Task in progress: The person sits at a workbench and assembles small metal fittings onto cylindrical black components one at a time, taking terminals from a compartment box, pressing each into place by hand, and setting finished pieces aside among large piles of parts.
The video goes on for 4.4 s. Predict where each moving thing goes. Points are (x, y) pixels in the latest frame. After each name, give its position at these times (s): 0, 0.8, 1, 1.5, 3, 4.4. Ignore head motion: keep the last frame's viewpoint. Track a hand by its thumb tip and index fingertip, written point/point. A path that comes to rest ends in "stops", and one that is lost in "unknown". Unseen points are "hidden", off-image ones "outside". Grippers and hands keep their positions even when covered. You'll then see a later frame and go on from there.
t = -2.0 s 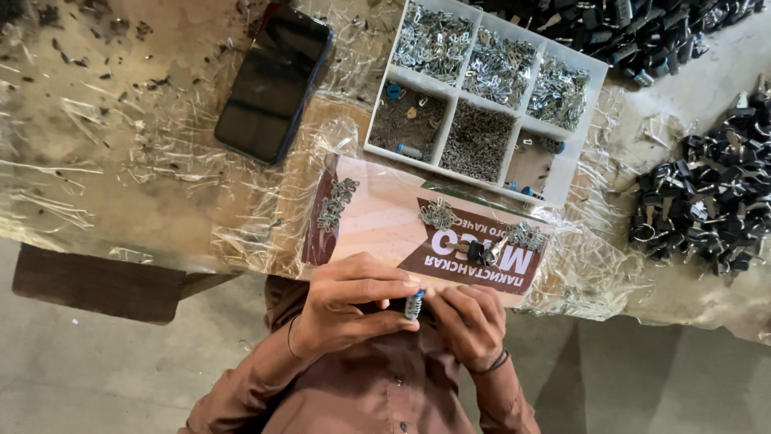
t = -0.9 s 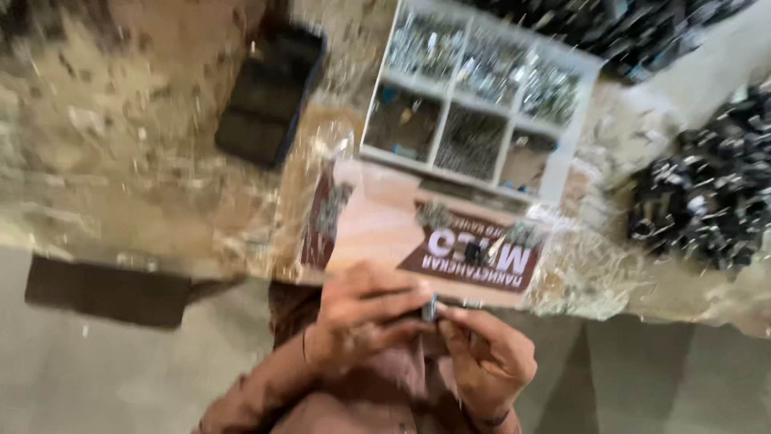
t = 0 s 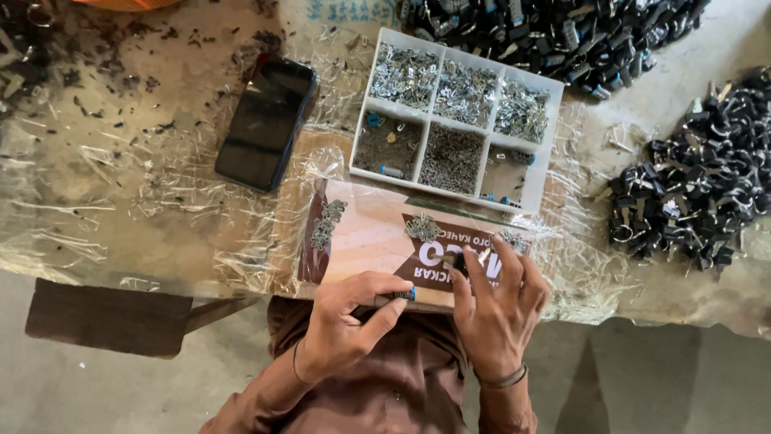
grey lock cylinder with blue cap: (401, 294) (411, 312) (402, 305) hidden hidden hidden
black-headed keys on a ring: (465, 262) (435, 316) (430, 315) hidden hidden hidden
black-headed keys on a ring: hidden hidden hidden hidden (446, 288) (460, 277)
left hand: (397, 301)/(405, 284) (406, 319)/(409, 300) (398, 319)/(392, 293) (364, 288)/(352, 276) (427, 284)/(427, 273) (402, 254)/(400, 241)
right hand: (456, 277)/(470, 259) (430, 317)/(434, 306) (425, 315)/(426, 299) (579, 205)/(619, 154) (450, 292)/(450, 283) (509, 174)/(513, 164)

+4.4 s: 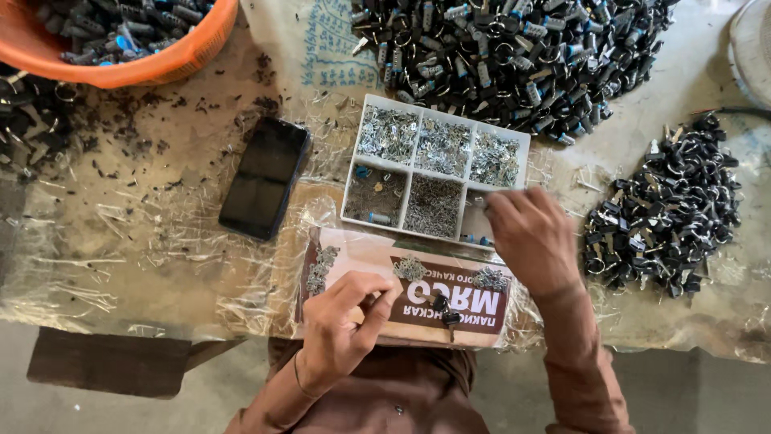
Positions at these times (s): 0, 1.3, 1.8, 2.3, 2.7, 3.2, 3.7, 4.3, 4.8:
left hand: (390, 293)/(388, 281) (420, 219)/(427, 183) (426, 223)/(425, 185) (430, 223)/(424, 187) (425, 220)/(422, 185) (425, 224)/(428, 190) (426, 225)/(436, 197) (426, 221)/(425, 188) (425, 224)/(423, 191)
right hand: (489, 211)/(492, 202) (428, 195)/(437, 188) (442, 204)/(445, 201) (435, 205)/(443, 184) (441, 195)/(444, 186) (441, 210)/(436, 202) (448, 211)/(446, 203) (441, 205)/(443, 204) (441, 203)/(440, 206)

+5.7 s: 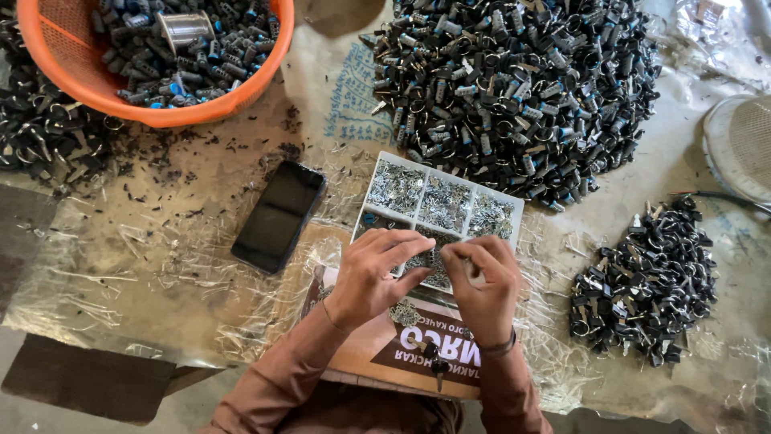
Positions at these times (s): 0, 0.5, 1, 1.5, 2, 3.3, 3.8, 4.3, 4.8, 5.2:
right hand: (447, 252)/(451, 250) (439, 266)/(437, 265) (447, 266)/(443, 265) (447, 267)/(444, 267) (451, 268)/(457, 252) (446, 254)/(449, 251) (441, 263)/(442, 255) (439, 261)/(442, 255) (439, 266)/(440, 257) (441, 269)/(441, 259)

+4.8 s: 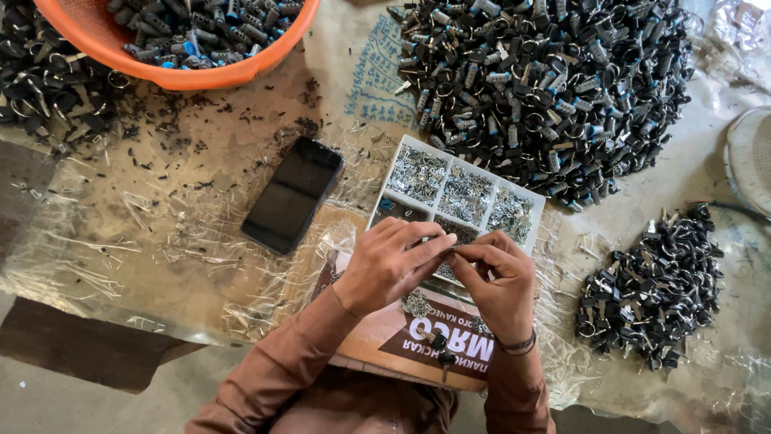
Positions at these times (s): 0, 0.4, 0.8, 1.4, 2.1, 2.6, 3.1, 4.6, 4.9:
grey lock cylinder with blue cap: hidden hidden hidden (420, 245) (373, 372) (384, 368) (398, 387) (403, 406) (404, 394)
left hand: (440, 258)/(451, 235) (437, 258)/(452, 237) (442, 270)/(455, 246) (427, 270)/(421, 227) (374, 391)/(371, 351) (381, 390)/(384, 351) (392, 408)/(400, 370) (393, 428)/(403, 391) (394, 417)/(406, 377)
right hand: (452, 258)/(455, 248) (454, 260)/(455, 251) (454, 264)/(461, 263) (421, 368)/(429, 357) (391, 369)/(399, 353) (395, 367)/(404, 361) (418, 386)/(423, 378) (456, 377)/(467, 369) (457, 354)/(478, 334)

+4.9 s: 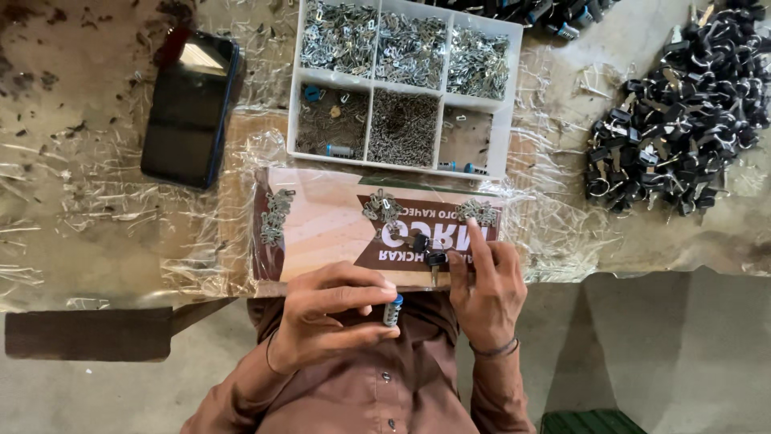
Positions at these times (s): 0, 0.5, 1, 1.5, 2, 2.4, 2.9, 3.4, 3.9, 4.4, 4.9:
grey lock cylinder with blue cap: (393, 310) (394, 308) (402, 310) (403, 315) (405, 320) (406, 315) (365, 302) (377, 308) (388, 309) (395, 313) (392, 319)
left hand: (388, 335)/(390, 292) (389, 332)/(391, 289) (396, 331)/(400, 292) (398, 335)/(400, 297) (400, 343)/(401, 301) (399, 331)/(401, 300) (366, 325)/(357, 284) (374, 330)/(370, 290) (386, 329)/(382, 291) (391, 330)/(390, 297) (389, 340)/(389, 303)
right hand: (454, 253)/(473, 226) (465, 270)/(482, 251) (450, 297)/(461, 291) (422, 315)/(434, 317) (421, 313)/(449, 323) (423, 309)/(432, 294) (385, 293)/(397, 244) (402, 280)/(392, 247) (416, 316)/(427, 317) (411, 316)/(402, 316) (464, 277)/(474, 264)

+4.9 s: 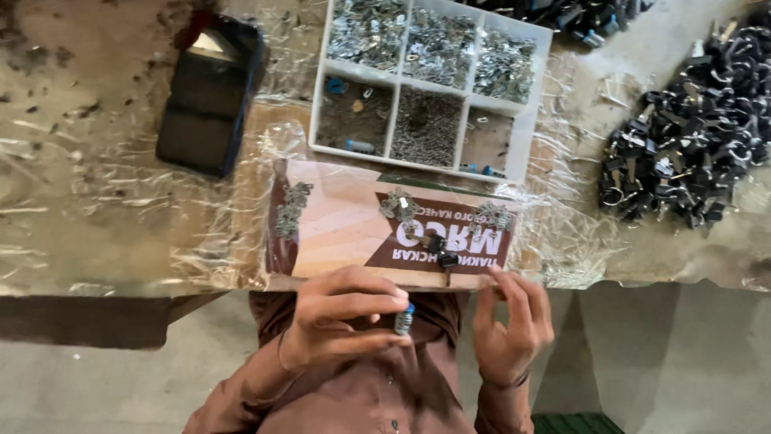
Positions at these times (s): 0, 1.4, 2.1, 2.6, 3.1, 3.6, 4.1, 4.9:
grey lock cylinder with blue cap: (404, 318) (411, 322) (380, 302) (393, 311) (394, 312) (397, 316) (402, 316) (394, 316)
left hand: (399, 339)/(402, 302) (404, 339)/(407, 304) (381, 325)/(373, 283) (392, 334)/(387, 294) (391, 330)/(388, 294) (392, 333)/(390, 299) (393, 327)/(396, 302) (395, 333)/(390, 302)
right hand: (474, 280)/(484, 267) (422, 332)/(429, 310) (393, 289)/(408, 243) (406, 289)/(401, 277) (411, 320)/(423, 317) (409, 313)/(413, 310) (423, 319)/(423, 311) (437, 310)/(426, 294)

